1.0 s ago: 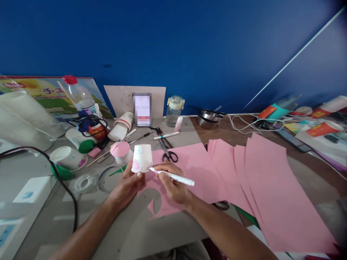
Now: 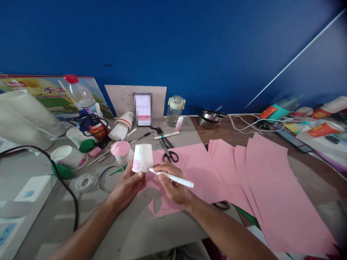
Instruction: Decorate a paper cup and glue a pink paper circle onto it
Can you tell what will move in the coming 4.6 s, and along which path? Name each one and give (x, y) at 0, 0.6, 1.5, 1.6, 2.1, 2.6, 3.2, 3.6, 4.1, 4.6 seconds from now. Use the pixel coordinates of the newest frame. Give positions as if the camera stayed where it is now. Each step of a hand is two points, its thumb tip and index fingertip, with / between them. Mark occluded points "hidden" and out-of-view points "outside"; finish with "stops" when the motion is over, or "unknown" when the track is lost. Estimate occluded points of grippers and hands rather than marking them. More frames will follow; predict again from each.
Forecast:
left hand: (145, 172)/(142, 153) (146, 172)/(142, 154) (145, 172)/(144, 156) (144, 172)/(144, 157) (144, 172)/(144, 169) (146, 173)/(145, 161) (146, 173)/(144, 166) (146, 173)/(144, 160) stops

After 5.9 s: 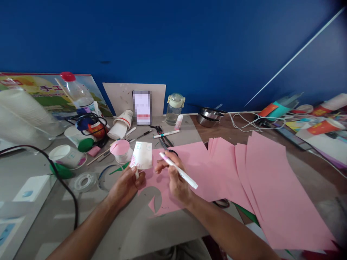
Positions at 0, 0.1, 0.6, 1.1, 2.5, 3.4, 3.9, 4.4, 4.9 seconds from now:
white paper cup with pink drawings: (142, 155) (142, 155) (149, 161) (149, 162) (144, 158) stops
white marker with pink tip: (178, 170) (181, 166) (170, 165) (169, 167) (171, 179) stops
left hand: (138, 167)/(142, 167) (139, 167)/(143, 166) (143, 171)/(149, 174) (151, 175)/(152, 163) (146, 173)/(146, 161) stops
right hand: (171, 167)/(164, 154) (172, 161)/(167, 150) (157, 165)/(164, 149) (155, 166)/(164, 148) (157, 178)/(151, 177) stops

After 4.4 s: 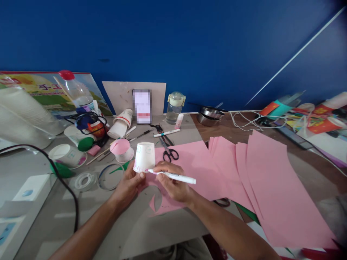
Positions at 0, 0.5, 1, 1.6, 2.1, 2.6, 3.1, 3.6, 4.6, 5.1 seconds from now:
left hand: (147, 172)/(146, 161) (146, 172)/(146, 160) (148, 172)/(146, 160) (146, 170)/(145, 162) (144, 169)/(145, 165) (145, 170)/(145, 165) (145, 170)/(145, 166) (146, 170)/(145, 168) (141, 168)/(145, 171) (139, 167)/(143, 172)
right hand: (158, 175)/(152, 174) (158, 175)/(153, 174) (158, 173)/(152, 171) (159, 173)/(154, 172) (160, 172)/(154, 171) (161, 172)/(155, 171) (162, 170)/(156, 169) (162, 171)/(156, 170) (167, 165)/(160, 155) (165, 171)/(155, 168)

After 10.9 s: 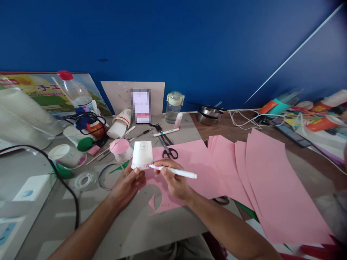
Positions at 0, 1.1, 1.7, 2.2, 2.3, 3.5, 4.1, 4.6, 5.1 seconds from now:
left hand: (141, 168)/(137, 176) (137, 165)/(141, 170) (137, 165)/(143, 168) stops

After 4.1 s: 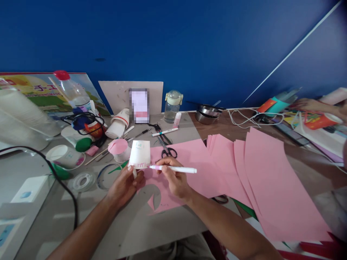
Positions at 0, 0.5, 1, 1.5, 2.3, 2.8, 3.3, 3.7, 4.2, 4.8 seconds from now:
white marker with pink tip: (173, 169) (174, 168) (174, 168) (176, 166) (175, 171) (169, 177) (169, 177) (169, 175) (169, 175) (175, 167)
left hand: (135, 165)/(140, 167) (136, 165)/(141, 168) (136, 165)/(142, 168) (135, 165)/(141, 168) (137, 168)/(139, 169) (142, 168)/(141, 156) (143, 169)/(141, 154) (143, 168)/(141, 154) (143, 168)/(141, 155) (143, 168)/(141, 160)
right hand: (164, 165)/(158, 167) (164, 164)/(159, 165) (164, 164)/(159, 164) (167, 162)/(161, 161) (167, 168)/(156, 163) (158, 176)/(148, 171) (157, 174)/(148, 172) (158, 173)/(148, 170) (159, 173)/(149, 170) (168, 164)/(160, 152)

